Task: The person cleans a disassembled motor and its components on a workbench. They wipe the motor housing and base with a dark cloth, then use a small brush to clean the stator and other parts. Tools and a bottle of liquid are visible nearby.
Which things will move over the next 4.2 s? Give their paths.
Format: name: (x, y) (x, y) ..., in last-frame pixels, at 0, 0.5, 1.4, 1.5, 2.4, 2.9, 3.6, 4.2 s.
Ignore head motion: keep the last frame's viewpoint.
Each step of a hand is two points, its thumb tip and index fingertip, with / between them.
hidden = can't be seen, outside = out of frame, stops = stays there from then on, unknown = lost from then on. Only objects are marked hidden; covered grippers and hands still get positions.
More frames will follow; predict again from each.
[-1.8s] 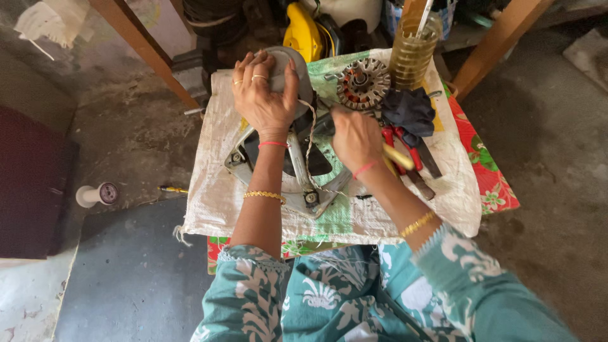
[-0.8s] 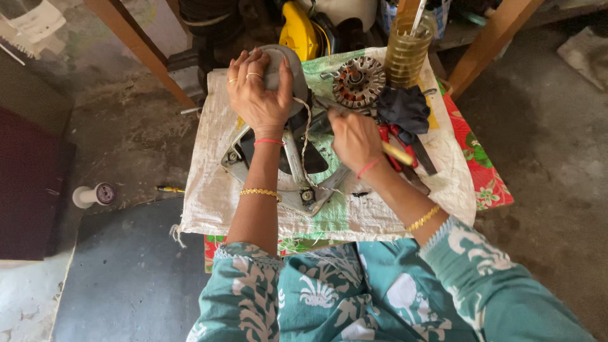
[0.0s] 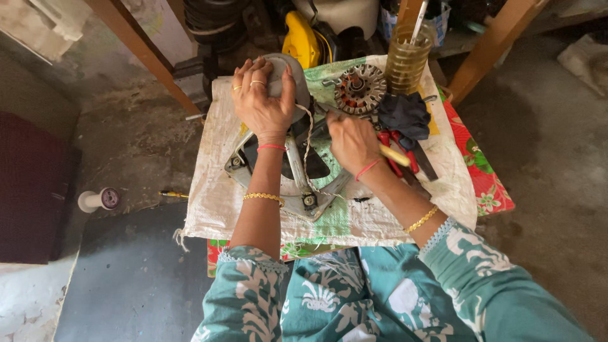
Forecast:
knife with yellow handle: (388, 152) (400, 141) (391, 154) (393, 152) (394, 149) (398, 147) (393, 148) (383, 149)
right hand: (338, 128)/(331, 117) (352, 128)/(342, 112) (345, 132)/(335, 119) (348, 128)/(338, 126) (348, 129)/(339, 124) (352, 127)/(342, 123) (348, 126)/(340, 119) (342, 123)/(339, 128)

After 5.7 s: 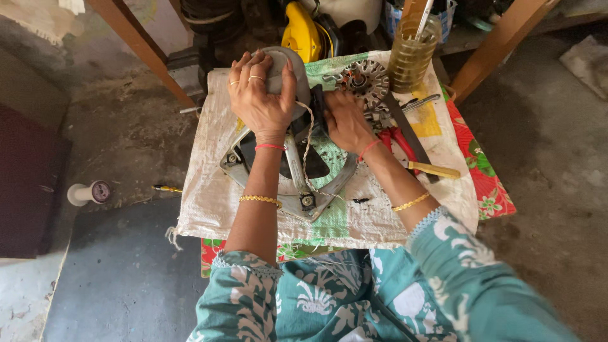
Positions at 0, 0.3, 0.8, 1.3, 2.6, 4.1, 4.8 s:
knife with yellow handle: (416, 166) (416, 166) (416, 166) (416, 166) (416, 166) (415, 137) (415, 140)
dark cloth: (321, 106) (321, 112) (325, 125) (329, 108) (411, 110) (411, 126) (411, 126)
right hand: (327, 113)/(324, 98) (326, 105)/(323, 97) (319, 91)/(326, 95) (341, 98)/(338, 88) (417, 96)/(425, 88) (373, 135)/(369, 135) (371, 137)/(367, 131)

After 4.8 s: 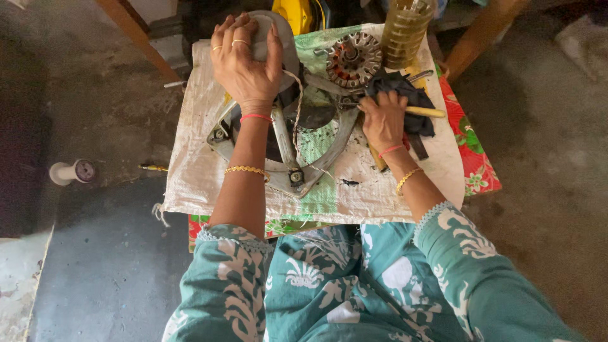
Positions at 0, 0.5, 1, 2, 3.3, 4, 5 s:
knife with yellow handle: (411, 110) (414, 106) (413, 109) (383, 158) (382, 158) (382, 161) (400, 158)
right hand: (366, 110)/(362, 105) (373, 110)/(367, 108) (362, 113)/(364, 106) (346, 119)/(349, 112) (352, 116)/(354, 107) (353, 108)/(355, 100) (352, 108)/(355, 100)

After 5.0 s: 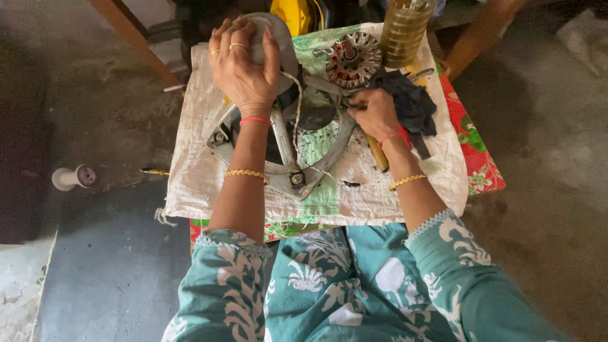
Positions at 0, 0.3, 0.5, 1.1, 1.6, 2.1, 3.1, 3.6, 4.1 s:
knife with yellow handle: (398, 161) (403, 160) (406, 160) hidden hidden (412, 125) (401, 154) (403, 142) (407, 142)
right hand: (349, 110)/(352, 102) (351, 112)/(351, 105) (349, 116)/(349, 110) (349, 112)/(351, 102) (353, 109)/(358, 100) (358, 106)/(355, 95) (350, 115)/(350, 110) (350, 111)/(350, 105) (358, 127)/(355, 116)

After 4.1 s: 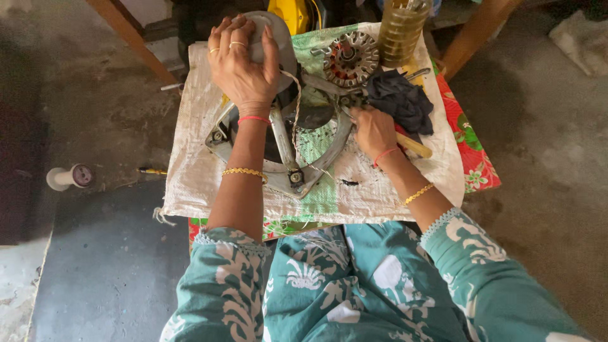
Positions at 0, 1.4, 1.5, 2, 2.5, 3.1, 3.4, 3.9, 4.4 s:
knife with yellow handle: (405, 142) (411, 122) (411, 118) (410, 80) (413, 114) (412, 107) (410, 105) (416, 125) (411, 130)
right hand: (357, 126)/(353, 116) (358, 115)/(352, 110) (359, 116)/(353, 110) (365, 105)/(354, 102) (361, 113)/(359, 114) (358, 110)/(356, 106) (361, 113)/(357, 109) (360, 115)/(360, 111) (360, 121)/(359, 119)

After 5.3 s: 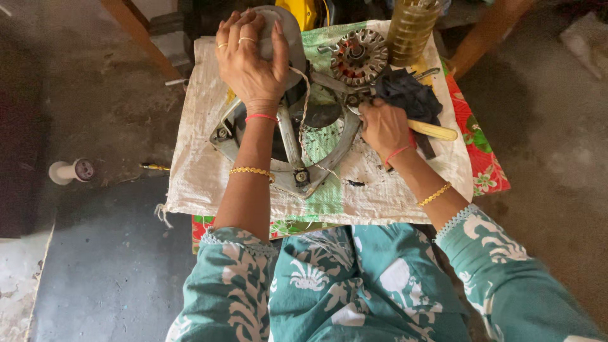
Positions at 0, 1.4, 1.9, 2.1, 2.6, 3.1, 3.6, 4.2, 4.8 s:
knife with yellow handle: (418, 126) (419, 128) (433, 151) (422, 141) (422, 153) (416, 109) (425, 146) (375, 167) (370, 166)
right hand: (366, 118)/(364, 113) (368, 119)/(366, 113) (369, 104)/(370, 99) (362, 102)/(359, 98) (370, 113)/(370, 107) (371, 106)/(366, 103) (379, 106)/(379, 103) (347, 112)/(349, 116) (348, 117)/(351, 117)

